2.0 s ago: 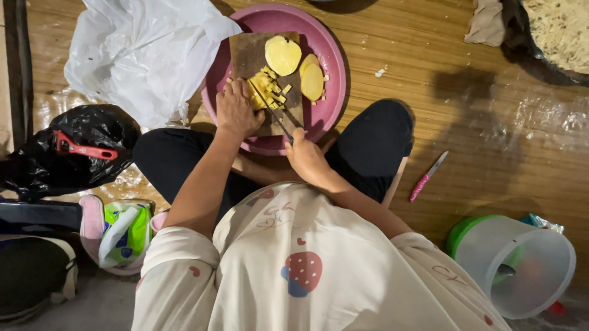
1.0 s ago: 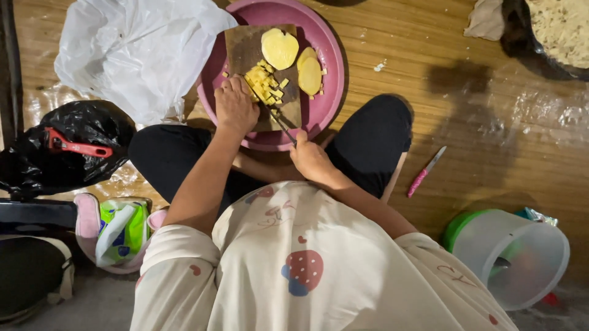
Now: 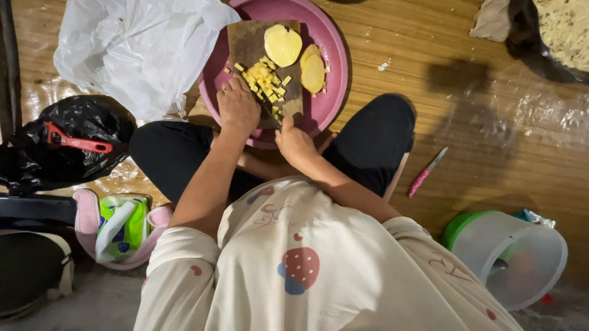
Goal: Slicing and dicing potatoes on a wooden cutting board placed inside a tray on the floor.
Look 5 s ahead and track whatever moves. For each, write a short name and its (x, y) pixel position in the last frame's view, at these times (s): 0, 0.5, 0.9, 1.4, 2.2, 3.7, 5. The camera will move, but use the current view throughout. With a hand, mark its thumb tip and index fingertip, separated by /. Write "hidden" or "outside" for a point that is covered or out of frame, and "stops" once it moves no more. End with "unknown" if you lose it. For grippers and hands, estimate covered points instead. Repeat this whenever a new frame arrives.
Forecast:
black-handled kitchen knife: (272, 119) (275, 118) (270, 118) (273, 118) (271, 119) (275, 127) (289, 122)
left hand: (253, 102)/(234, 74) (259, 111)/(231, 77) (249, 101)/(235, 77) (248, 100)/(234, 76) (251, 111)/(235, 86) (242, 105)/(240, 105) (266, 121)/(281, 108)
right hand: (278, 132)/(288, 128) (285, 143)/(295, 138) (278, 140)/(289, 135) (283, 141)/(293, 135) (281, 142)/(293, 136) (288, 150)/(296, 145) (309, 140)/(312, 135)

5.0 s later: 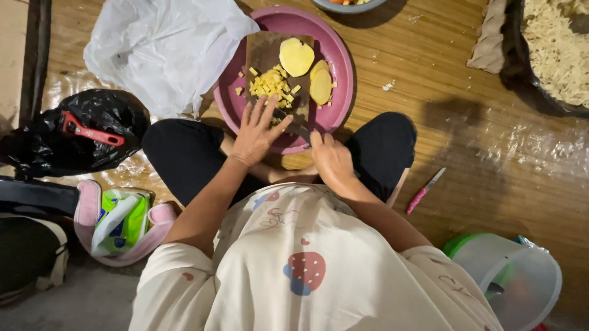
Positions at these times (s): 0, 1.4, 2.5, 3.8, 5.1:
black-handled kitchen knife: (299, 130) (333, 103) (367, 4) outside (357, 113)
wooden cutting board: (278, 81) (256, 76) outside outside (273, 84)
pile of diced potato: (271, 85) (250, 83) outside hidden hidden
left hand: (278, 127)/(293, 116) (217, 90)/(218, 94) outside outside (295, 85)/(293, 77)
right hand: (317, 148)/(320, 143) (333, 123)/(338, 121) (366, 10)/(366, 19) outside/(381, 4) (354, 120)/(358, 123)

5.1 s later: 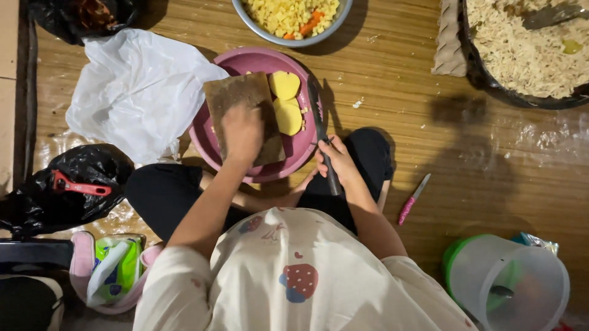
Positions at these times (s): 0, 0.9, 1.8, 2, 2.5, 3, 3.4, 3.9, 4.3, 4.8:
black-handled kitchen knife: (322, 135) (324, 134) (306, 142) (293, 150) (281, 153) (273, 143) (278, 147) (277, 146) (272, 140) (272, 133)
stack of oval potato slices: (288, 116) (300, 124) (233, 120) (233, 124) (239, 121) (240, 113) (235, 115) (238, 115) (245, 114) (247, 114)
left hand: (259, 119)/(255, 112) (303, 131)/(288, 102) (231, 131)/(217, 103) (226, 144)/(232, 103) (246, 146)/(225, 101) (248, 132)/(225, 98) (215, 121)/(207, 118) (243, 138)/(214, 108) (244, 133)/(230, 97) (251, 133)/(231, 98)
right hand: (320, 142)/(325, 144) (323, 142)/(329, 143) (304, 152)/(309, 149) (291, 163)/(297, 156) (285, 171)/(291, 163) (275, 164)/(281, 151) (278, 163)/(284, 152) (279, 163)/(285, 150) (275, 161)/(274, 138) (276, 158)/(273, 140)

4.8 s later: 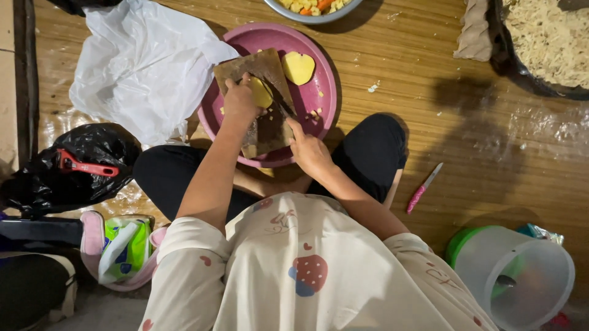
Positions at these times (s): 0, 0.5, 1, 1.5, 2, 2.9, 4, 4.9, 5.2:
black-handled kitchen knife: (289, 115) (284, 109) (289, 119) (281, 112) (283, 117) (276, 120) (272, 110) (274, 119) (269, 111)
left hand: (264, 113)/(243, 74) (264, 112)/(242, 74) (261, 111)/(241, 74) (261, 112)/(241, 73) (259, 110)/(242, 70) (250, 107)/(241, 75) (245, 102)/(241, 71) (261, 113)/(239, 77) (261, 111)/(238, 76)
right hand: (293, 142)/(289, 122) (289, 136)/(285, 117) (296, 146)/(293, 129) (287, 140)/(284, 122) (290, 149)/(289, 126) (283, 148)/(277, 128) (280, 140)/(278, 115) (282, 146)/(279, 129) (276, 139)/(273, 117)

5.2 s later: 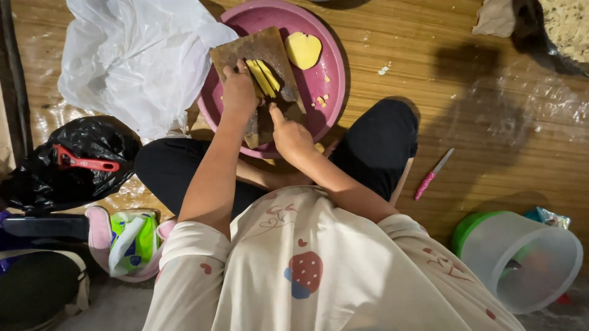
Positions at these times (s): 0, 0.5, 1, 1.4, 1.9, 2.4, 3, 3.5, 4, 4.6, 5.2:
black-handled kitchen knife: (270, 101) (283, 119) (272, 112) (267, 104) (282, 118) (267, 110) (273, 113) (272, 118) (264, 113) (300, 140) (322, 136)
left hand: (261, 99)/(236, 62) (255, 104)/(239, 60) (258, 102)/(236, 66) (256, 100)/(236, 64) (256, 99)/(231, 71) (241, 87)/(241, 86) (241, 87)/(240, 84) (239, 85)/(241, 85) (237, 85)/(239, 82) (244, 74)/(238, 84) (281, 76)/(233, 64)
right hand: (278, 131)/(274, 107) (293, 150)/(290, 128) (280, 142)/(275, 120) (278, 133)/(272, 109) (288, 148)/(284, 130) (276, 137)/(271, 115) (285, 139)/(279, 123) (283, 146)/(277, 129) (274, 140)/(269, 120) (305, 165)/(300, 143) (327, 165)/(325, 142)

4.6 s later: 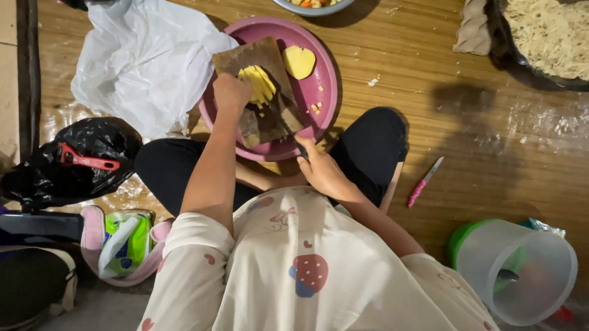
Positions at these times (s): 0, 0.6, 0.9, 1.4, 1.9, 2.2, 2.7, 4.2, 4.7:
black-handled kitchen knife: (294, 137) (316, 135) (322, 130) (313, 132) (293, 111) (285, 108) (283, 105) (305, 125) (306, 125)
left hand: (243, 79)/(237, 88) (278, 80)/(232, 68) (275, 82)/(227, 59) (262, 105)/(262, 54) (261, 102)/(239, 73) (261, 103)/(240, 75) (260, 101)/(239, 75) (271, 97)/(265, 93) (251, 87)/(248, 85)
right hand: (299, 161)/(295, 140) (321, 163)/(319, 141) (324, 162)/(322, 139) (318, 159)/(315, 138) (297, 138)/(294, 118) (291, 135)/(287, 116) (288, 129)/(284, 113) (308, 147)/(308, 126) (308, 148)/(308, 127)

